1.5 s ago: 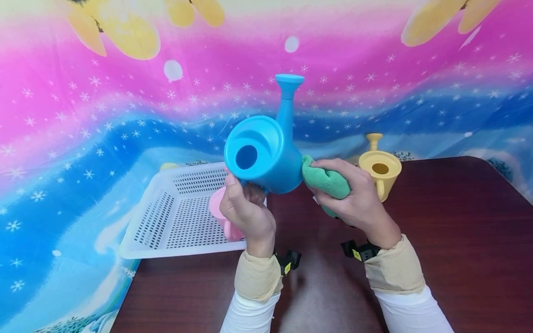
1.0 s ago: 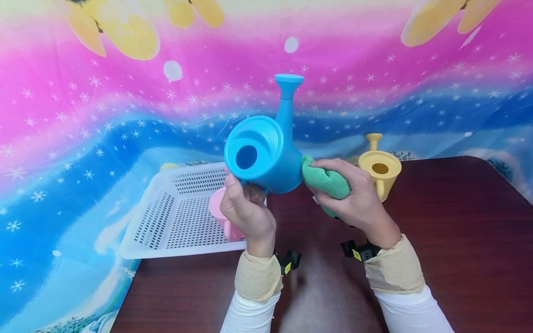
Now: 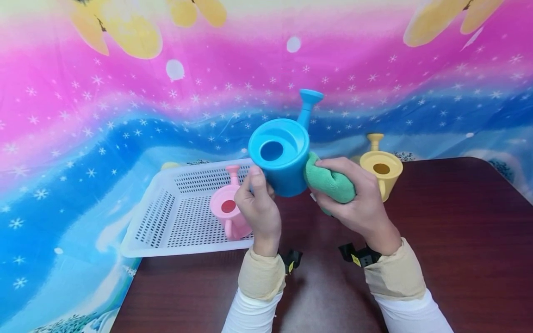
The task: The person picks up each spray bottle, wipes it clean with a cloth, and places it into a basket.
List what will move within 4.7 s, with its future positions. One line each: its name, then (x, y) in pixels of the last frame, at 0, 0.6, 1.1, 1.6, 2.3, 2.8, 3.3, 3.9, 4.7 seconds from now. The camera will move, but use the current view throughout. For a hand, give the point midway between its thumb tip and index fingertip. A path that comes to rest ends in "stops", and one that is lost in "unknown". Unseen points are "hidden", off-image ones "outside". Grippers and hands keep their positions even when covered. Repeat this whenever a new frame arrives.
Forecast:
blue watering can: (281, 155) (283, 156) (279, 156) (271, 154) (258, 150) (270, 151) (283, 152) (288, 155) (274, 153)
green cloth: (330, 182) (328, 185) (324, 186) (317, 186) (313, 187) (312, 189) (326, 181) (326, 181) (312, 184)
left hand: (263, 183) (267, 182) (268, 183) (256, 185) (243, 191) (260, 185) (278, 184) (281, 183) (267, 182)
right hand: (318, 181) (315, 183) (313, 186) (307, 187) (305, 188) (303, 189) (316, 179) (317, 179) (304, 183)

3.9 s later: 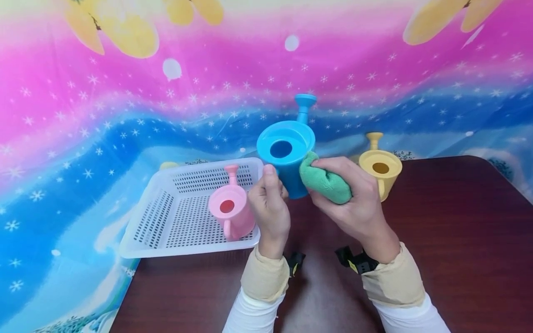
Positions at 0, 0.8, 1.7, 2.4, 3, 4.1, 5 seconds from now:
blue watering can: (286, 155) (273, 153) (254, 150) (270, 149) (276, 154) (278, 165) (292, 171)
green cloth: (325, 181) (311, 184) (304, 187) (303, 191) (313, 185) (331, 178) (358, 163)
left hand: (279, 184) (266, 182) (251, 184) (269, 184) (265, 185) (241, 186) (256, 190)
right hand: (315, 179) (302, 183) (297, 188) (296, 189) (304, 181) (322, 175) (352, 154)

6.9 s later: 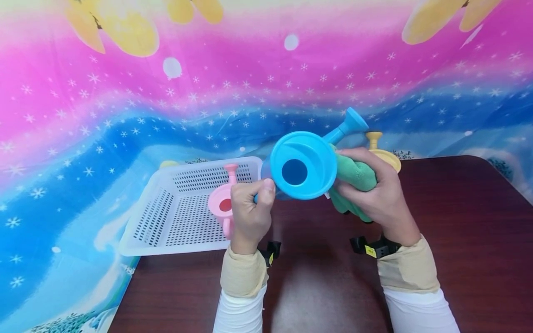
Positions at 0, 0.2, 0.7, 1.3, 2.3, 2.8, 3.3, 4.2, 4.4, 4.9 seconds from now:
blue watering can: (301, 166) (299, 165) (274, 160) (288, 178) (287, 182) (280, 174) (280, 167) (288, 176) (289, 179) (279, 173)
green cloth: (353, 178) (351, 178) (335, 182) (349, 188) (359, 181) (363, 173) (360, 166) (381, 165) stops
left hand: (269, 198) (265, 193) (240, 191) (244, 192) (251, 188) (244, 187) (247, 188) (252, 193) (253, 194) (242, 192)
right hand: (339, 170) (337, 172) (323, 179) (332, 179) (357, 162) (360, 154) (357, 154) (375, 158) stops

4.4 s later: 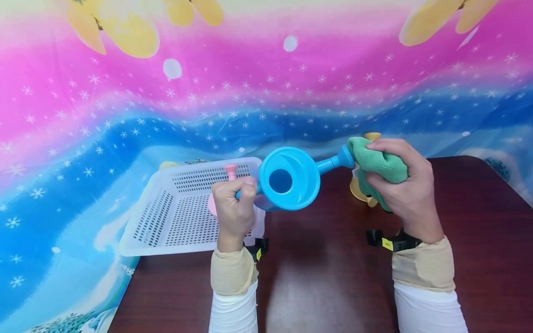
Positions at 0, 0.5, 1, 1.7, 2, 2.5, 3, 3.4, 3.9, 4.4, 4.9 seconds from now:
blue watering can: (288, 179) (279, 173) (277, 162) (255, 155) (262, 155) (274, 157) (267, 157) (253, 155) (247, 153) (263, 152) (265, 152)
green cloth: (378, 165) (377, 164) (336, 177) (319, 183) (327, 177) (338, 170) (325, 176) (310, 183) (302, 194) (322, 183) (332, 176)
left hand: (253, 194) (242, 192) (243, 185) (221, 186) (229, 186) (244, 186) (241, 185) (237, 187) (228, 188) (236, 187) (235, 190)
right hand: (373, 158) (371, 160) (331, 176) (314, 184) (320, 175) (333, 162) (319, 171) (302, 184) (295, 196) (311, 182) (324, 174)

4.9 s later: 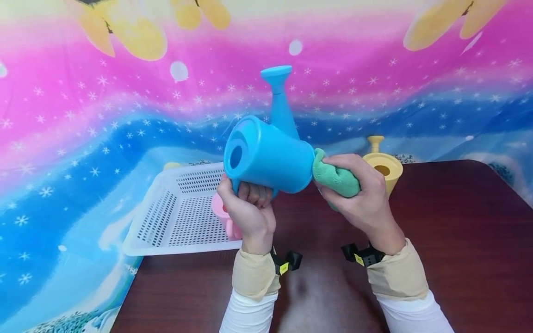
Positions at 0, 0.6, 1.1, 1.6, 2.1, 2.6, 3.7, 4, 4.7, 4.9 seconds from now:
blue watering can: (270, 154) (260, 153) (272, 160) (271, 162) (279, 168) (292, 178) (290, 178) (285, 174) (292, 178) (282, 170)
green cloth: (336, 178) (322, 183) (320, 190) (321, 189) (333, 179) (341, 172) (329, 195) (333, 189) (334, 182) (331, 186)
left hand: (240, 191) (237, 186) (254, 184) (264, 188) (273, 193) (288, 199) (281, 191) (276, 192) (282, 192) (270, 186)
right hand: (328, 176) (314, 182) (309, 187) (313, 188) (326, 177) (336, 170) (324, 199) (327, 191) (328, 183) (324, 189)

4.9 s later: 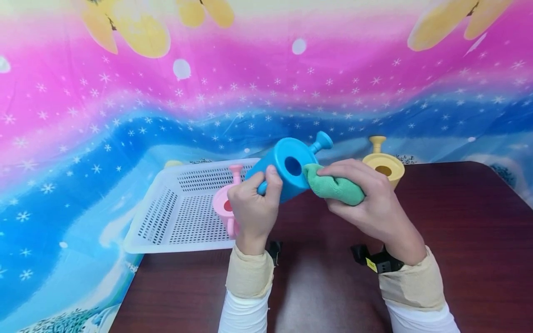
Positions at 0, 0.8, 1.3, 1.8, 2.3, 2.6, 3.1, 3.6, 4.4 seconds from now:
blue watering can: (285, 169) (267, 158) (279, 170) (303, 207) (311, 212) (314, 217) (330, 235) (343, 256) (329, 256)
green cloth: (334, 186) (314, 205) (340, 186) (353, 190) (358, 192) (362, 192) (361, 195) (349, 204) (342, 205)
left hand: (273, 185) (237, 187) (239, 193) (256, 202) (268, 203) (273, 204) (289, 212) (304, 223) (289, 217)
right hand: (326, 189) (310, 208) (333, 188) (335, 197) (343, 197) (351, 195) (355, 198) (342, 214) (332, 214)

